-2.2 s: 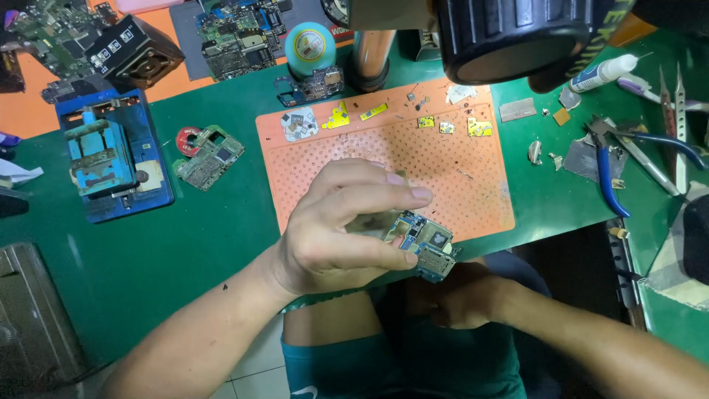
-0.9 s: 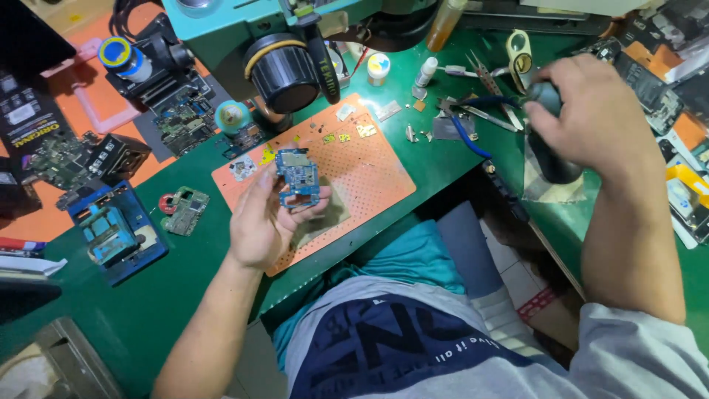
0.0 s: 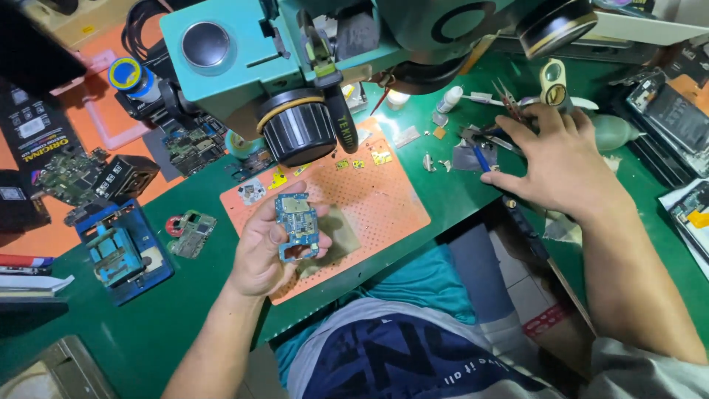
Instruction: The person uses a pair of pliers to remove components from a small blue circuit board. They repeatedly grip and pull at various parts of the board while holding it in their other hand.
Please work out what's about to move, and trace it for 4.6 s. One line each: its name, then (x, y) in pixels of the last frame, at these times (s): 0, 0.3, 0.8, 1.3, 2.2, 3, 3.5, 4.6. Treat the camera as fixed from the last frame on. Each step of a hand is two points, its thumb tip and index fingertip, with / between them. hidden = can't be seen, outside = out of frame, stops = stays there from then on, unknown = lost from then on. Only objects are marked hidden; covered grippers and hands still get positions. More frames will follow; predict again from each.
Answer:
small blue circuit board: (297, 225) (297, 226) (290, 228) (289, 258) (307, 253) (307, 253) (307, 253) hidden
blue-handled cutting pliers: (483, 146) (488, 149) (526, 152) (394, 189) (371, 272) (360, 255) (402, 219) (348, 398)
left hand: (280, 230)/(302, 188) (280, 231)/(300, 189) (275, 234)/(293, 185) (285, 269)/(286, 212) (323, 363)/(312, 343) (317, 322)/(316, 313) (312, 292)/(270, 262) (314, 207)/(341, 186)
right hand: (485, 179)/(500, 120) (491, 180)/(506, 130) (537, 183)/(511, 128) (401, 186)/(352, 202) (393, 272)/(337, 273) (373, 253)/(322, 266) (412, 229)/(350, 230) (347, 396)/(280, 387)

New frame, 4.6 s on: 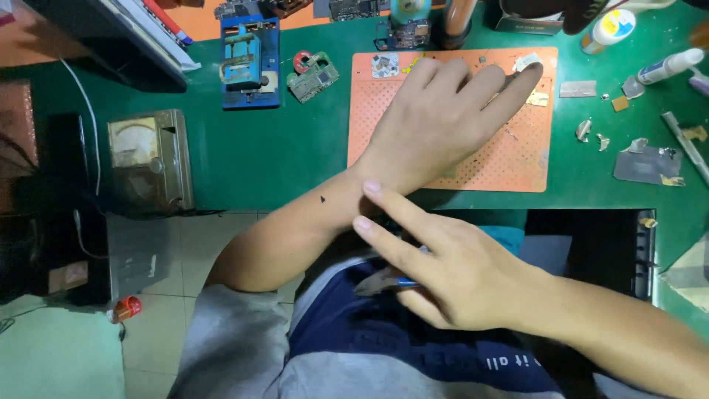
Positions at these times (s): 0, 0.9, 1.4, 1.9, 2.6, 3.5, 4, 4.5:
small blue circuit board: hidden (468, 160) (458, 172) (423, 171) (431, 181) (434, 191) stops
blue-handled cutting pliers: (397, 282) (554, 121) (547, 120) (549, 130) (520, 136) (536, 131) (527, 137) (532, 132)
left hand: (479, 80)/(529, 68) (459, 182)/(461, 107) (457, 197)/(476, 110) (416, 193)/(435, 116) (445, 196)/(412, 157) (428, 224)/(420, 143) (436, 217)/(437, 158) (441, 216)/(433, 160)
right hand: (404, 276)/(364, 223) (505, 144)/(502, 130) (495, 148)/(488, 133) (501, 156)/(493, 134) (473, 175)/(469, 151) (486, 164)/(486, 140) (480, 170)/(476, 148) (492, 158)/(485, 132)

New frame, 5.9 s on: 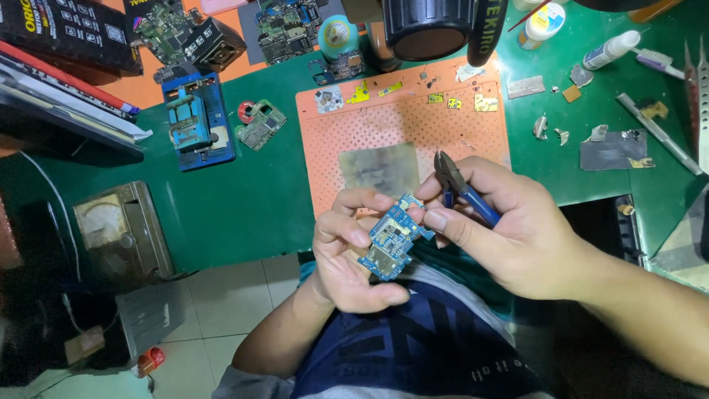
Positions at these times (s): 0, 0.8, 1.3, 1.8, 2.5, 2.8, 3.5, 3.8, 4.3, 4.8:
small blue circuit board: (393, 237) (363, 233) (374, 238) (378, 234) (380, 236) (380, 235) (379, 239) (377, 234) (380, 233) (383, 230)
blue-handled cutting pliers: (458, 188) (425, 225) (426, 229) (420, 228) (418, 226) (419, 225) (430, 224) (419, 216) (415, 220) (413, 220)
left hand: (392, 290)/(362, 242) (367, 285)/(335, 220) (368, 284)/(357, 214) (380, 284)/(360, 212) (381, 287)/(361, 213) (385, 286)/(362, 213) (376, 272)/(372, 212) (376, 274)/(363, 210) (384, 279)/(363, 212) (396, 274)/(364, 216)
right hand: (431, 219)/(426, 201) (420, 239)/(416, 197) (419, 245)/(419, 200) (412, 244)/(416, 200) (410, 241)/(416, 200) (411, 239)/(417, 202) (430, 235)/(431, 209) (420, 234)/(414, 197) stops

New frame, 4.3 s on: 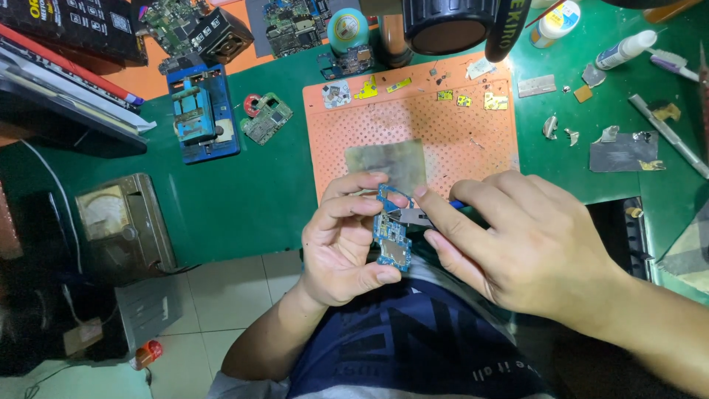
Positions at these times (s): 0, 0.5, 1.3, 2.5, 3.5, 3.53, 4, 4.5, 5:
small blue circuit board: (392, 231) (395, 227) (390, 238) (386, 259) (360, 241) (360, 242) (365, 252) (371, 253) (357, 230)
blue-handled cutting pliers: (428, 217) (426, 217) (428, 223) (430, 238) (404, 236) (404, 236) (420, 251) (425, 250) (417, 233)
left hand: (395, 277)/(375, 209) (407, 272)/(376, 213) (389, 280)/(374, 217) (376, 286)/(385, 232) (367, 239)/(348, 266) (367, 240)/(348, 266) (374, 252)/(352, 276) (378, 256)/(352, 279) (373, 238)/(362, 257)
right hand: (427, 236)/(426, 196) (427, 231)/(427, 198) (427, 239)/(432, 203) (438, 251)/(439, 230) (430, 258)/(398, 222) (431, 259)/(399, 224) (449, 268)/(404, 234) (453, 268)/(411, 237) (434, 250)/(408, 218)

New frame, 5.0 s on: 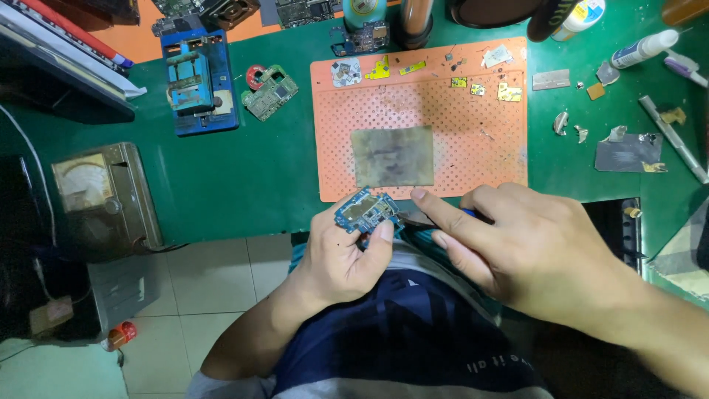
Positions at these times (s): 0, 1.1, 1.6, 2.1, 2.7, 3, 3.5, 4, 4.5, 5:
left hand: (386, 224)/(372, 242) (392, 223)/(383, 232) (389, 224)/(391, 216) (383, 242)/(360, 257) (381, 242)/(346, 261) (381, 231)/(394, 215) (388, 232)/(384, 237) (385, 242)/(361, 262) (384, 241)/(356, 256) (378, 232)/(366, 249)
right hand: (445, 239)/(421, 205) (430, 233)/(433, 196) (428, 235)/(403, 196) (441, 240)/(400, 214) (448, 250)/(405, 217) (431, 241)/(404, 201) (427, 239)/(405, 198) (434, 249)/(403, 216) (443, 239)/(409, 206) (427, 233)/(411, 193)

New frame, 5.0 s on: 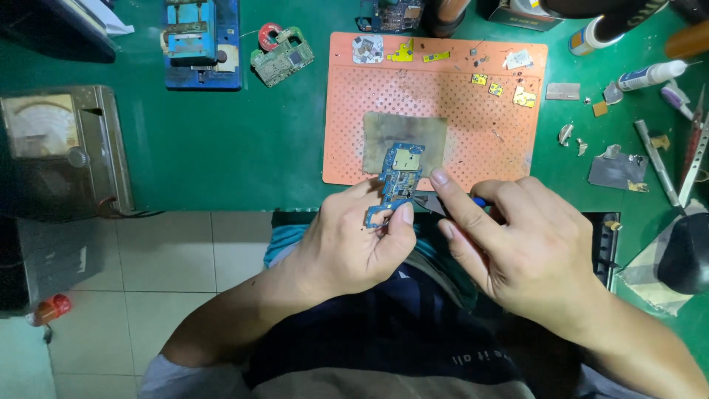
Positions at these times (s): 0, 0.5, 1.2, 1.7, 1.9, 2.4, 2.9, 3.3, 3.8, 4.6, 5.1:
small blue circuit board: (399, 182) (402, 185) (392, 220) (396, 229) (398, 232) (368, 224) (391, 199) (396, 180) (405, 170) (514, 104) (444, 191)
blue-handled cutting pliers: (445, 205) (447, 204) (438, 238) (452, 241) (453, 245) (516, 216) (604, 158) (610, 138) (590, 161) (531, 172) (491, 180)
left hand: (406, 212)/(386, 229) (411, 213)/(414, 212) (398, 246)/(361, 262) (399, 251)/(351, 269) (398, 258)/(348, 273) (367, 250)/(326, 261) (393, 225)/(342, 236) (397, 207)/(344, 217) (405, 198)/(350, 204) (477, 142)/(423, 129) (421, 187)/(443, 171)
right hand: (446, 220)/(437, 177) (449, 222)/(440, 176) (448, 251)/(412, 211) (471, 255)/(426, 222) (474, 257)/(429, 226) (537, 239)/(501, 190) (608, 165)/(596, 139) (612, 153)/(603, 121) (586, 173)/(578, 124) (439, 212)/(432, 169) outside

